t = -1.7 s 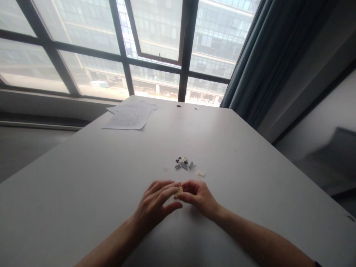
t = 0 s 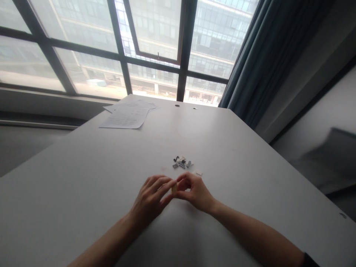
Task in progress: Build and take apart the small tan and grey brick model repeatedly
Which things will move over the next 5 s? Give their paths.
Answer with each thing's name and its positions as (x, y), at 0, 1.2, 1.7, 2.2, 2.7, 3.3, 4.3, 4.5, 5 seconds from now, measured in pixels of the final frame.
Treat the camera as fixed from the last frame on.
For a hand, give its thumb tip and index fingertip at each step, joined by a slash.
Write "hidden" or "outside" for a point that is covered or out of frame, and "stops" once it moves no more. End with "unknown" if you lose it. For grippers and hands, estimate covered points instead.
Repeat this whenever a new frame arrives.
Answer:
small tan plate: (175, 188) (165, 176) stops
left hand: (173, 193)/(177, 184) (164, 182)/(163, 172) (165, 182)/(162, 173) (164, 181)/(163, 172) stops
right hand: (173, 195)/(176, 184) (200, 167)/(196, 164) (197, 168)/(193, 163) (201, 163)/(195, 160) (203, 166)/(198, 162) (199, 167)/(194, 162) (192, 168)/(189, 161) (196, 169)/(193, 160) (189, 168)/(185, 159)

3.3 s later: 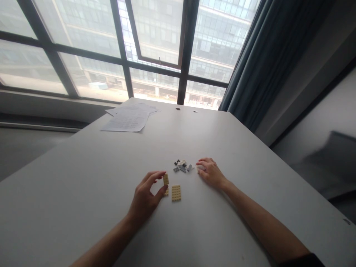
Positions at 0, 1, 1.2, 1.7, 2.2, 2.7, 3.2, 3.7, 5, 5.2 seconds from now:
small tan plate: (166, 179) (166, 180) (166, 180) (166, 180) (166, 180) (174, 180) (181, 184) (187, 187) stops
narrow grey brick: (190, 168) (190, 168) (190, 168) (188, 169) (191, 168) (197, 174) (208, 220) hidden (197, 185) (197, 180)
left hand: (164, 184)/(165, 174) (164, 185)/(165, 177) (164, 185)/(164, 177) (164, 185)/(163, 175) (166, 186)/(165, 177) (174, 186)/(173, 177) (185, 191)/(191, 190) (184, 192)/(191, 182) (186, 193)/(189, 186) (186, 192)/(189, 186)
right hand: (200, 171)/(196, 165) (193, 172)/(190, 165) (197, 173)/(195, 163) (191, 172)/(186, 162) (191, 173)/(187, 165) (201, 172)/(195, 171) (198, 180)/(198, 176) outside/(222, 266) (196, 193)/(193, 184) (198, 185)/(195, 176)

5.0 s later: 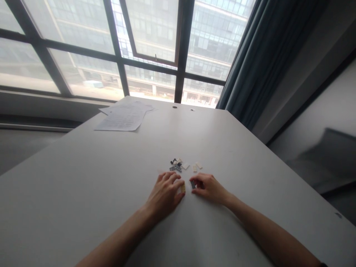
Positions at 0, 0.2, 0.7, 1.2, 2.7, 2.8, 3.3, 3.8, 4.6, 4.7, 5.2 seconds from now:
narrow grey brick: (194, 184) (193, 178) (190, 182) (187, 187) stops
grey wedge plate: hidden hidden hidden hidden hidden hidden (179, 164) (180, 164) (199, 165) (200, 165) (195, 170)
left hand: (183, 192)/(186, 185) (182, 191)/(186, 185) (182, 191)/(184, 184) (182, 191)/(184, 183) (162, 167)/(162, 164) (160, 168)/(162, 165) (161, 169)/(163, 167) (164, 171)/(165, 169) (168, 174)/(169, 172) stops
right hand: (193, 192)/(189, 183) (194, 184)/(192, 175) (192, 187)/(188, 181) (189, 194)/(185, 183) (186, 172)/(180, 169) (182, 171)/(176, 169) (182, 170)/(175, 165) (180, 169)/(177, 164) (203, 163)/(198, 167) (204, 163)/(198, 167) (198, 169)/(194, 169)

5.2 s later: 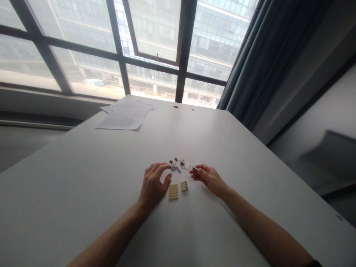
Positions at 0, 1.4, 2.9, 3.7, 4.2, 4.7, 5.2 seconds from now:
small tan plate: hidden (161, 191) (154, 189) hidden hidden hidden hidden
grey wedge plate: (195, 170) hidden hidden (191, 183) stops
left hand: (169, 173)/(171, 169) (162, 194)/(163, 188) (155, 190)/(156, 187) (171, 194)/(171, 181) (179, 190)/(180, 184) (177, 191)/(178, 185) (179, 192)/(178, 179)
right hand: (199, 169)/(194, 169) (174, 204)/(174, 185) (165, 203)/(169, 186) (187, 194)/(186, 180) (186, 193)/(184, 184) (182, 194)/(181, 183) (187, 189)/(186, 176)

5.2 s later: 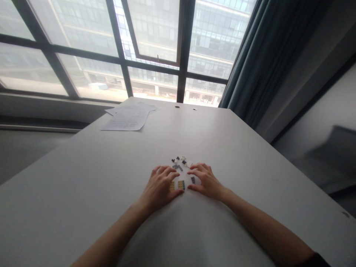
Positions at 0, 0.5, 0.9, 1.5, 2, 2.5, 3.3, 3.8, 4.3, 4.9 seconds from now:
grey wedge plate: (193, 180) (193, 180) (193, 180) (184, 181) (183, 185) (168, 167) (169, 170) (186, 183) (191, 183) (191, 183)
left hand: (181, 190)/(180, 177) (171, 175)/(172, 171) (175, 176)/(177, 175) (181, 181)/(182, 182) (184, 189)/(183, 181) (169, 173)/(166, 165) (170, 175)/(167, 168) (186, 190)/(186, 182) (191, 185)/(191, 174) (163, 168)/(162, 166)
right hand: (189, 187)/(188, 174) (195, 185)/(192, 178) (195, 184)/(192, 180) (187, 183)/(187, 185) (183, 183)/(187, 173) (199, 166)/(196, 163) (199, 170)/(197, 165) (199, 172)/(198, 167) (200, 170)/(199, 162) (194, 171)/(188, 170)

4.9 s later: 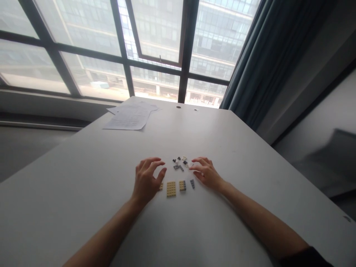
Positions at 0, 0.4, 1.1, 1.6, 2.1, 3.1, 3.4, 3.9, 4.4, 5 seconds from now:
grey wedge plate: (181, 168) (182, 168) (182, 171) (184, 184) (190, 184) stops
small white plate: (190, 164) (190, 164) (190, 164) (190, 164) (190, 164) (190, 164) (190, 164) (190, 164) (188, 162) (185, 157)
small white plate: hidden hidden hidden hidden hidden hidden (200, 170) (200, 170) (200, 170) (200, 157)
left hand: (164, 168)/(164, 166) (164, 170)/(164, 168) (179, 174)/(181, 170) (182, 182)/(183, 176) (189, 191)/(189, 183) (191, 194)/(193, 184) (178, 176)/(178, 168) (171, 169)/(173, 162) (188, 167)/(193, 165) (184, 159)/(188, 158)
right hand: (195, 172)/(189, 170) (185, 171)/(179, 165) (185, 167)/(176, 171) (193, 185)/(190, 179) (195, 189)/(191, 178) (194, 189)/(192, 181) (199, 179)/(198, 172) (206, 166)/(202, 161) (205, 166)/(201, 162) (206, 156)/(196, 158)

